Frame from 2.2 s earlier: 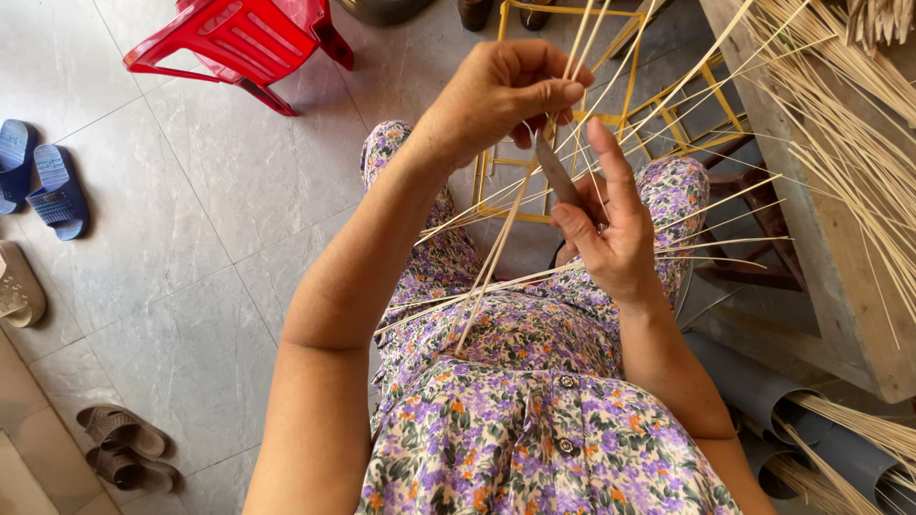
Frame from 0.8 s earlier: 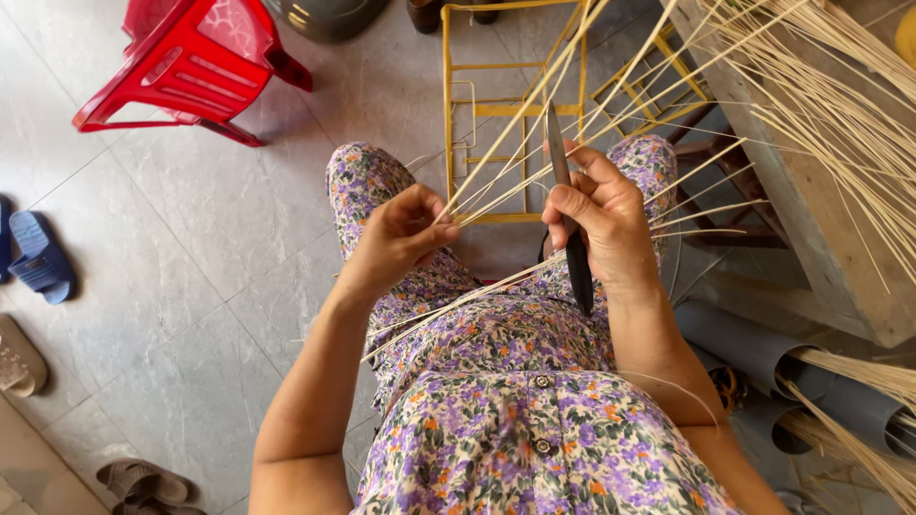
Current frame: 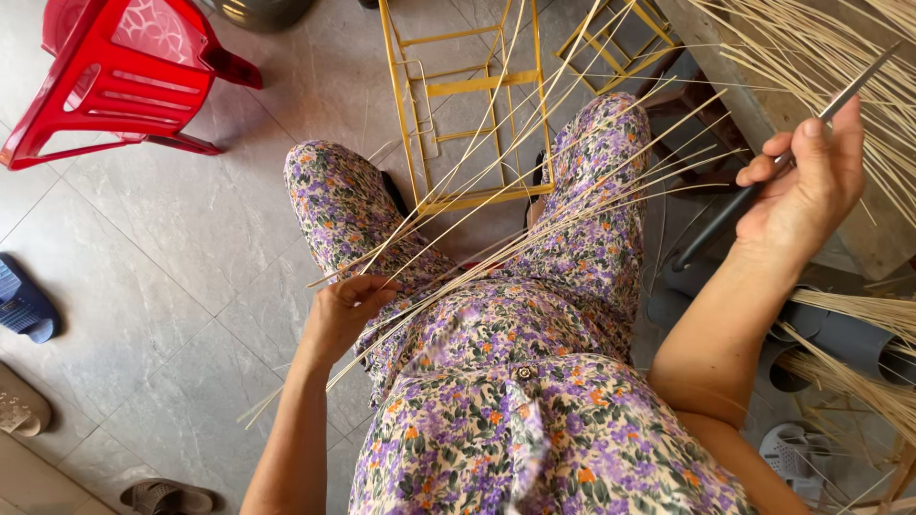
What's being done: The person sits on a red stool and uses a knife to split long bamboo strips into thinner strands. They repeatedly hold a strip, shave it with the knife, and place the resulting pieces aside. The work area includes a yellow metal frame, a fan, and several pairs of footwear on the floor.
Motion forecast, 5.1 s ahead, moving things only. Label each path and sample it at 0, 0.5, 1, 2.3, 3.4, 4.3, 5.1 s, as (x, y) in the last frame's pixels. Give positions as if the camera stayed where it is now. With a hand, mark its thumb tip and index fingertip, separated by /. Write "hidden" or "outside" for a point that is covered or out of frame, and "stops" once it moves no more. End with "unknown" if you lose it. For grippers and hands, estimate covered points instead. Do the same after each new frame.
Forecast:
black-handled knife: (780, 162) (562, 237) (527, 240) (482, 241) (466, 261) (454, 265) (479, 239)
long bamboo strip: (551, 217) (367, 133) (237, 176) (433, 167) (417, 181) (415, 180) (438, 148)
left hand: (390, 294)/(392, 285) (342, 254)/(349, 229) (197, 177)/(188, 155) (399, 207)/(401, 173) (409, 210)/(403, 173) (403, 204)/(391, 184) (397, 209)/(402, 188)
right hand: (810, 121)/(840, 94) (547, 184)/(520, 169) (502, 211)/(484, 182) (482, 232)/(460, 140) (484, 242)/(445, 162) (464, 232)/(423, 161) (485, 200)/(440, 151)

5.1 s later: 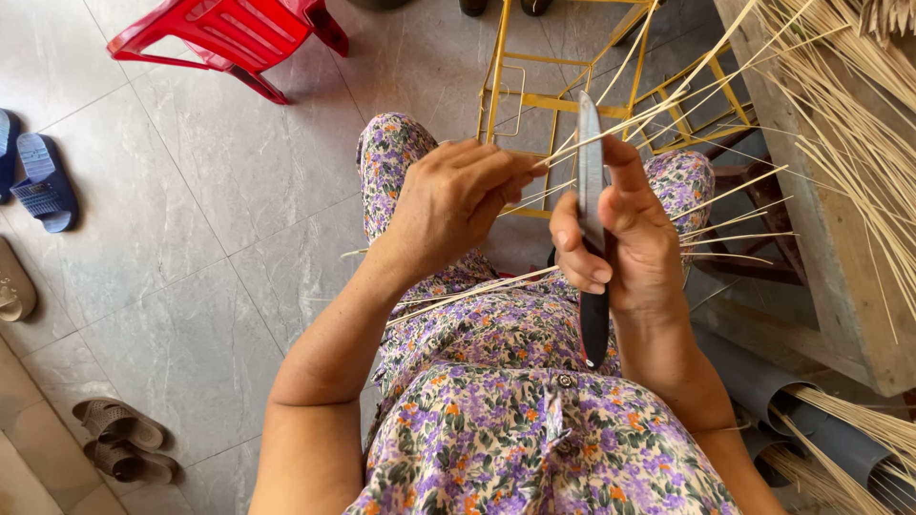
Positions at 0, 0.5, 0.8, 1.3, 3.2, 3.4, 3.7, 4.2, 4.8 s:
black-handled knife: (593, 232) (578, 234) (610, 219) (609, 212) (522, 238) (516, 256) (503, 251) (600, 228) (838, 304)
long bamboo strip: (587, 140) (582, 133) (586, 132) (586, 131) (539, 73) (548, 57) (483, 101) (396, 159) (578, 263)
left hand: (523, 184)/(536, 166) (516, 182)/(532, 160) (512, 184)/(525, 166) (509, 180)/(526, 162) (559, 68)/(556, 77) (570, 38)/(574, 50) unknown
right hand: (615, 198)/(586, 144) (600, 193)/(576, 145) (628, 180)/(606, 133) (628, 171)/(603, 125) (508, 171)/(489, 147) (483, 193)/(466, 174) (483, 203)/(468, 190) (619, 177)/(598, 178) outside/(879, 280)

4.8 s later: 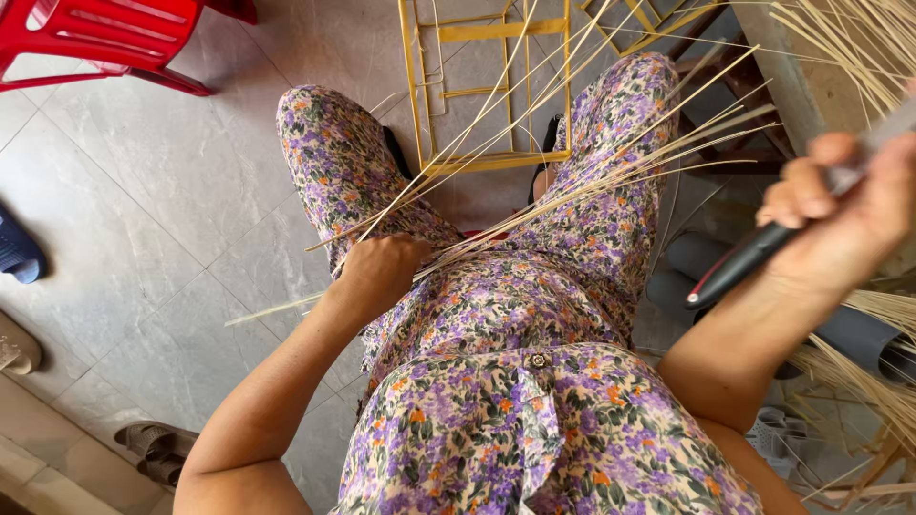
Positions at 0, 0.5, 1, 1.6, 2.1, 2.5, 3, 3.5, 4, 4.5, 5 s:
black-handled knife: (809, 203) (599, 190) (568, 192) (569, 190) (574, 184) (565, 186) (560, 194) (569, 202) (592, 183) (681, 125) (612, 150)
long bamboo strip: (530, 215) (548, 100) (546, 105) (556, 114) (563, 108) (546, 125) (547, 128) (562, 115) (561, 95) (543, 115) (520, 109)
left hand: (407, 259)/(420, 255) (488, 163)/(501, 142) (505, 135)/(505, 127) (404, 120)/(414, 124) (152, 149)/(160, 158) (171, 199)/(183, 204) (495, 88)/(508, 73) (549, 131)/(555, 107) (503, 143)/(504, 133) (354, 199)/(355, 189) (329, 196)/(328, 172)
right hand: (904, 163)/(851, 167) (603, 128)/(583, 102) (566, 130)/(546, 128) (566, 128)/(547, 112) (572, 119)/(555, 104) (562, 123)/(544, 115) (558, 131)/(540, 128) (568, 132)/(546, 121) (598, 117)/(580, 84) (727, 67)/(696, 30) (641, 92)/(598, 47)

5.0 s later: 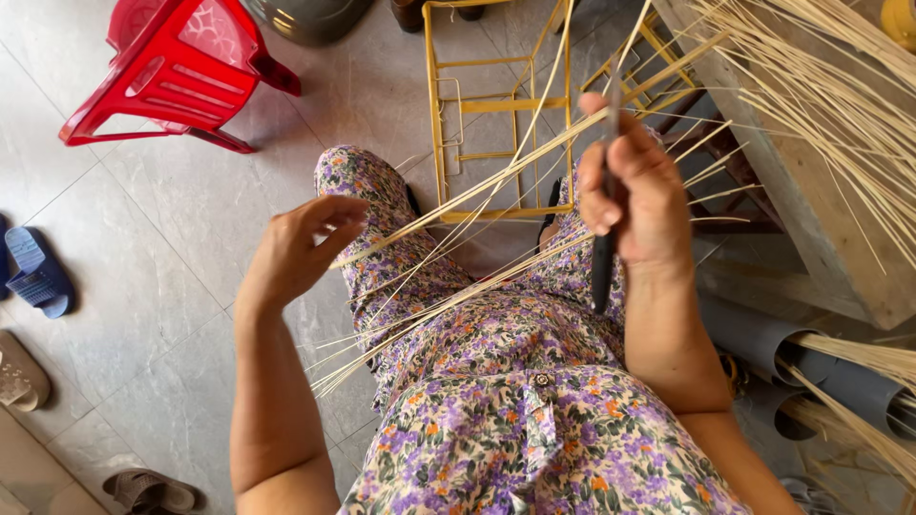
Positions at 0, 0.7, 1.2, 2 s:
black-handled knife: (607, 193) (573, 208) (544, 232) (534, 242)
long bamboo strip: (530, 157) (510, 143) (496, 147) (495, 165)
left hand: (360, 226)/(361, 205) (460, 191)/(462, 174) (481, 184)/(488, 138) (482, 192)/(495, 142)
right hand: (629, 146)/(594, 111) (592, 177)/(585, 93) (566, 200)/(524, 125) (558, 208)/(526, 130)

